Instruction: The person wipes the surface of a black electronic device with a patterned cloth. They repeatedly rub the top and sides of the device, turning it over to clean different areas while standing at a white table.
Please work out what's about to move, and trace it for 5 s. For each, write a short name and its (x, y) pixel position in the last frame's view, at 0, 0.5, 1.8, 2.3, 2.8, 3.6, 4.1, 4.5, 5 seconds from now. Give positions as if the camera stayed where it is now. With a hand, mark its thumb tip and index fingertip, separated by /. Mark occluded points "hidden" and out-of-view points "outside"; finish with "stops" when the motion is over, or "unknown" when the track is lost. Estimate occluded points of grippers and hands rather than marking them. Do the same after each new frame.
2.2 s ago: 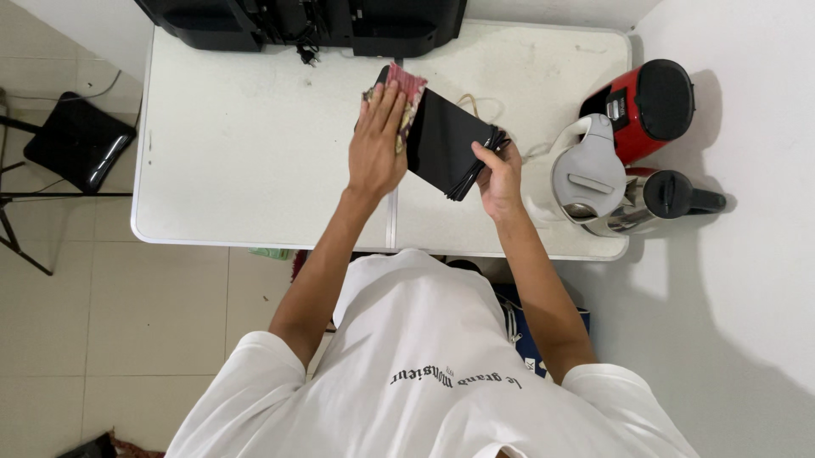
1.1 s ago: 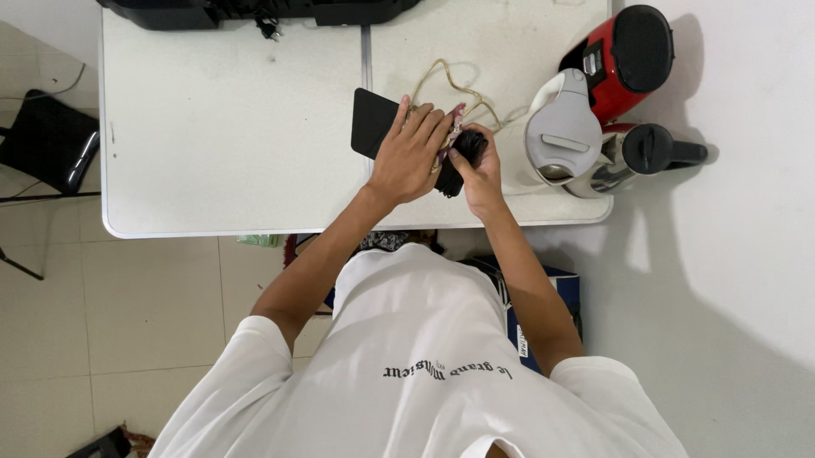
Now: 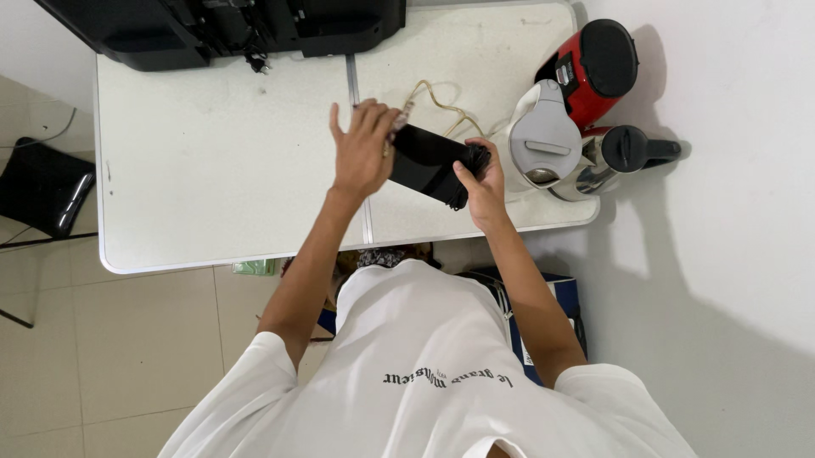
black electronic device with wrapped cord: (422, 160) (419, 163) (442, 60) (414, 87) (409, 107) (442, 128) (436, 139) (426, 157) (449, 135)
patterned cloth: (387, 127) (363, 109) (440, 92) (418, 100) (418, 108) (402, 98) (413, 111) (410, 130) (412, 87)
left hand: (386, 139)/(396, 109) (364, 140)/(354, 106) (431, 125)/(455, 88) (415, 132)/(436, 93) (437, 155)/(434, 99) (410, 98)/(416, 72) (421, 106)/(414, 103) (419, 127)/(411, 119) (441, 121)/(426, 63)
right hand: (455, 165)/(467, 143) (453, 165)/(462, 145) (486, 81)/(470, 76) (463, 89)/(458, 79) (455, 107)/(457, 100) (486, 116)/(492, 102) (486, 118)/(501, 104) (467, 139)/(469, 126) (502, 111)/(500, 112)

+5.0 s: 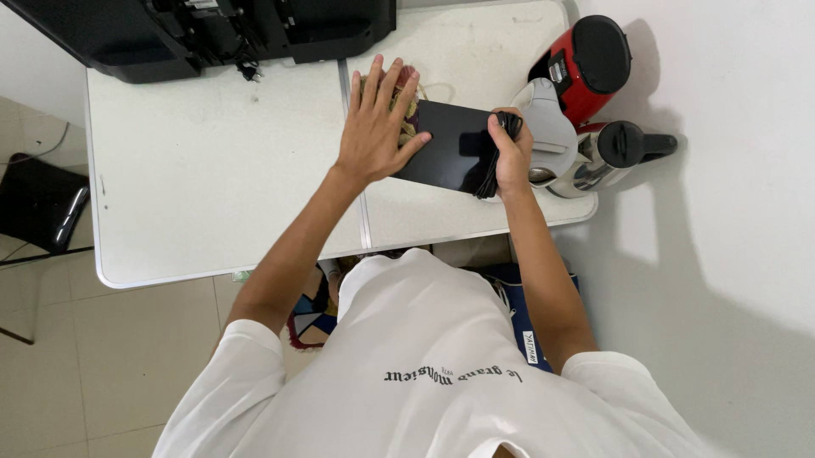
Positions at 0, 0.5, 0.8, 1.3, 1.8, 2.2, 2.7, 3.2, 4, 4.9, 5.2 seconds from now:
black electronic device with wrapped cord: (441, 145) (470, 125) (473, 117) (454, 101) (395, 109) (380, 86) (380, 62) (375, 77) (388, 130) (388, 164) (385, 164)
patterned cloth: (401, 102) (435, 106) (429, 104) (409, 87) (331, 83) (351, 96) (349, 87) (344, 88) (342, 99) (358, 114) (380, 136)
left hand: (432, 133)/(413, 78) (485, 151)/(448, 91) (444, 147)/(449, 105) (413, 116)/(424, 86) (333, 114)/(333, 77) (341, 128)/(339, 84) (340, 121)/(335, 79) (336, 124)/(332, 85) (330, 127)/(338, 94) (359, 129)/(367, 107) (382, 151)/(392, 130)
right hand: (491, 119)/(489, 121) (524, 98)/(518, 105) (528, 95)/(520, 97) (508, 90)/(499, 90) (444, 102)/(437, 102) (425, 102)/(420, 94) (420, 90)/(425, 90) (413, 105)/(421, 103) (427, 136)/(430, 134) (421, 157)/(428, 155) (420, 158)/(426, 152)

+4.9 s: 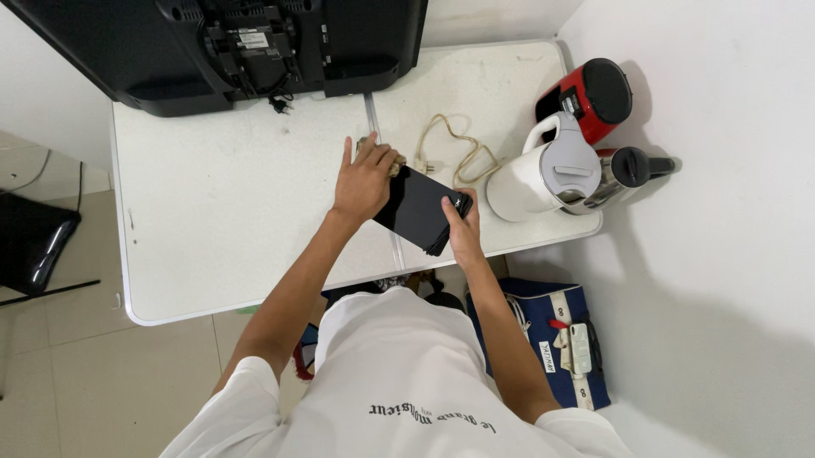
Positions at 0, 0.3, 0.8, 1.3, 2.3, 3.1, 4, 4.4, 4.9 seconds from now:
black electronic device with wrapped cord: (411, 204) (410, 204) (409, 207) (400, 218) (424, 170) (428, 136) (441, 180) stops
patterned cloth: (386, 158) (407, 179) (386, 176) (392, 191) (421, 176) (400, 114) (408, 121) (465, 162) (458, 154)
left hand: (386, 172)/(394, 152) (409, 193)/(419, 174) (382, 184)/(393, 170) (389, 193)/(400, 185) (430, 223)/(439, 187) (436, 154)/(388, 103) (405, 144)/(406, 114) (462, 196)/(479, 160) (466, 189)/(472, 154)
right hand: (445, 198)/(451, 195) (445, 200)/(450, 194) (442, 201)/(447, 194) (443, 192)/(445, 169) (483, 179)/(471, 179) (485, 165)/(469, 160) (502, 189)/(490, 188) (508, 186)/(493, 197) (509, 183)/(493, 194)

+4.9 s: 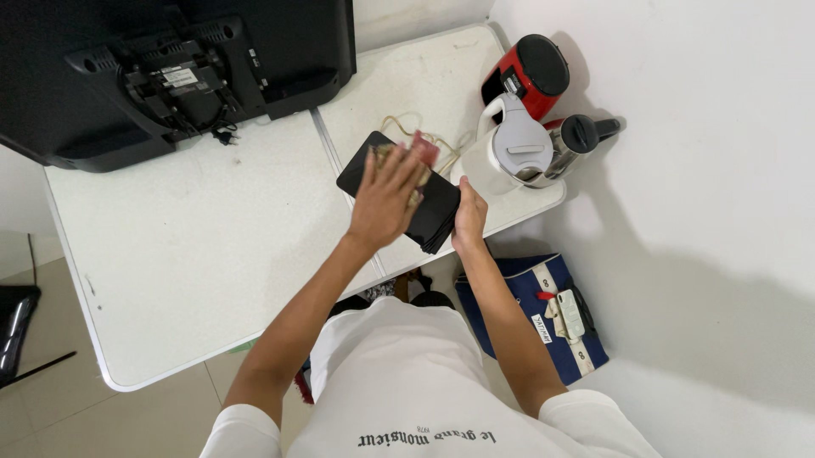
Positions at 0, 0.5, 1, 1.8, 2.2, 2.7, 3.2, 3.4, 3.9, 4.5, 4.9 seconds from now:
black electronic device with wrapped cord: (401, 191) (391, 194) (413, 140) (410, 118) (396, 153) (404, 198) (387, 212) (392, 215) (381, 227) (374, 229) (381, 229)
patterned cloth: (406, 163) (399, 164) (390, 146) (369, 117) (379, 127) (399, 168) (399, 192) (377, 190) (362, 203) (367, 201) (354, 196)
left hand: (422, 195)/(420, 160) (427, 207)/(408, 156) (381, 172)/(409, 143) (361, 140)/(381, 109) (400, 163)/(396, 119) (415, 189)/(419, 151) (400, 199)/(407, 182) (378, 193)/(378, 185) (365, 204)/(363, 203) (385, 214)/(382, 207) (374, 206)/(371, 203)
right hand: (465, 178)/(452, 191) (457, 168)/(442, 183) (488, 127)/(466, 137) (482, 119)/(461, 125) (466, 133)/(453, 154) (460, 166)/(452, 187) (440, 177)/(428, 193) (441, 179)/(431, 194) (430, 189)/(422, 205) (426, 191)/(418, 207) (433, 193)/(425, 210)

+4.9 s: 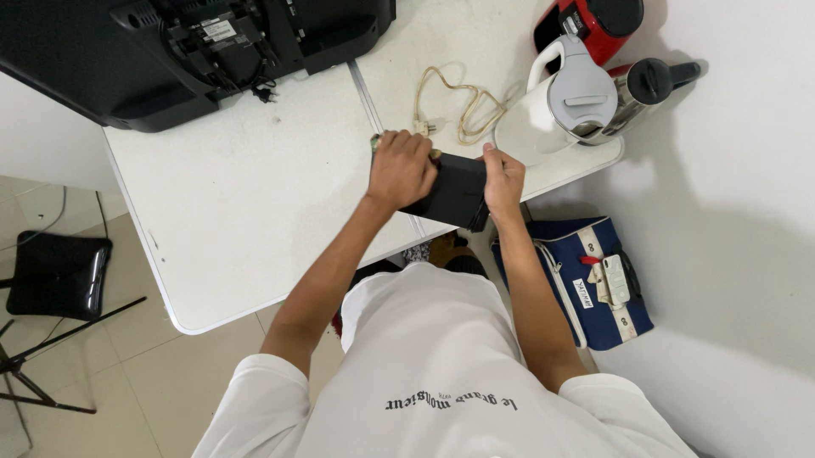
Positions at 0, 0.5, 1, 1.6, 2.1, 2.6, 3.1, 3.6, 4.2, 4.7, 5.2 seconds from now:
black electronic device with wrapped cord: (432, 184) (418, 183) (415, 178) (431, 151) (442, 138) (428, 130) (445, 117) (464, 110) (458, 129) (425, 158) (421, 162)
patterned cloth: (407, 148) (412, 148) (407, 141) (419, 132) (419, 131) (413, 130) (419, 108) (410, 101) (386, 106) (432, 137) (424, 136)
left hand: (428, 159)/(424, 155) (436, 163)/(431, 160) (433, 159)/(431, 142) (447, 183)/(432, 119) (426, 187)/(425, 144) (411, 168)/(417, 146) (429, 150)/(420, 124) (443, 103)/(427, 96) (394, 122)/(390, 106) (439, 164)/(448, 126) (428, 158)/(430, 126)
right hand: (488, 147)/(478, 166) (468, 144)/(462, 162) (469, 139)/(462, 157) (496, 128)/(487, 143) (509, 129)/(495, 136) (494, 127)/(477, 131) (513, 124)/(495, 124) (539, 121)/(515, 133) (534, 125)/(511, 142) (490, 135)/(480, 154) (487, 144)/(478, 162)

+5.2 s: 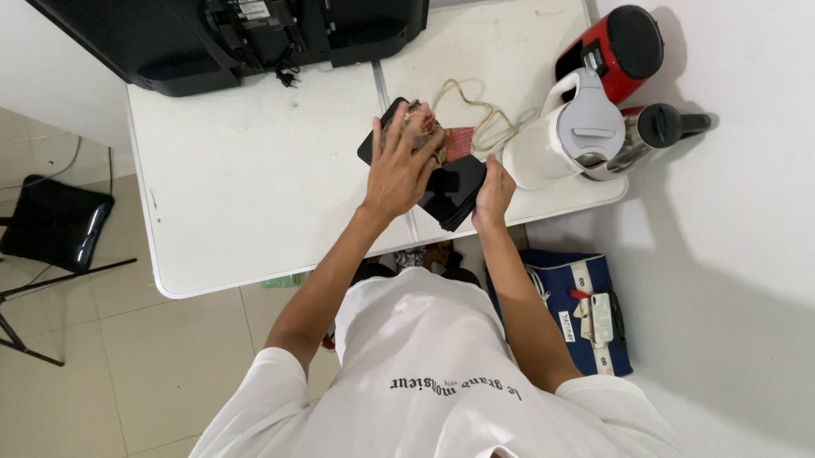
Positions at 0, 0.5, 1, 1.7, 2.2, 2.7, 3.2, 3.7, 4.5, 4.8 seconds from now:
black electronic device with wrapped cord: (425, 164) (431, 174) (443, 176) (426, 176) (438, 173) (455, 127) (408, 100) (426, 127) (447, 154) (458, 157)
patterned cloth: (433, 139) (434, 133) (435, 130) (449, 151) (438, 138) (396, 100) (354, 91) (370, 95) (452, 106) (448, 122)
left hand: (434, 161)/(440, 130) (442, 152)/(434, 111) (429, 132)/(430, 111) (449, 151)/(440, 152) (435, 138)/(424, 141) (408, 108)/(410, 106) (359, 81)/(367, 82) (372, 95)/(377, 89) (465, 127)/(470, 92) (445, 124)/(455, 102)
right hand: (492, 156)/(481, 173) (498, 165)/(486, 178) (511, 151)/(499, 171) (489, 144)/(478, 163) (501, 134)/(489, 155) (530, 122)/(515, 133) (453, 175)/(462, 117) (458, 141)/(461, 136) (496, 153)/(488, 150) (514, 157)/(500, 150)

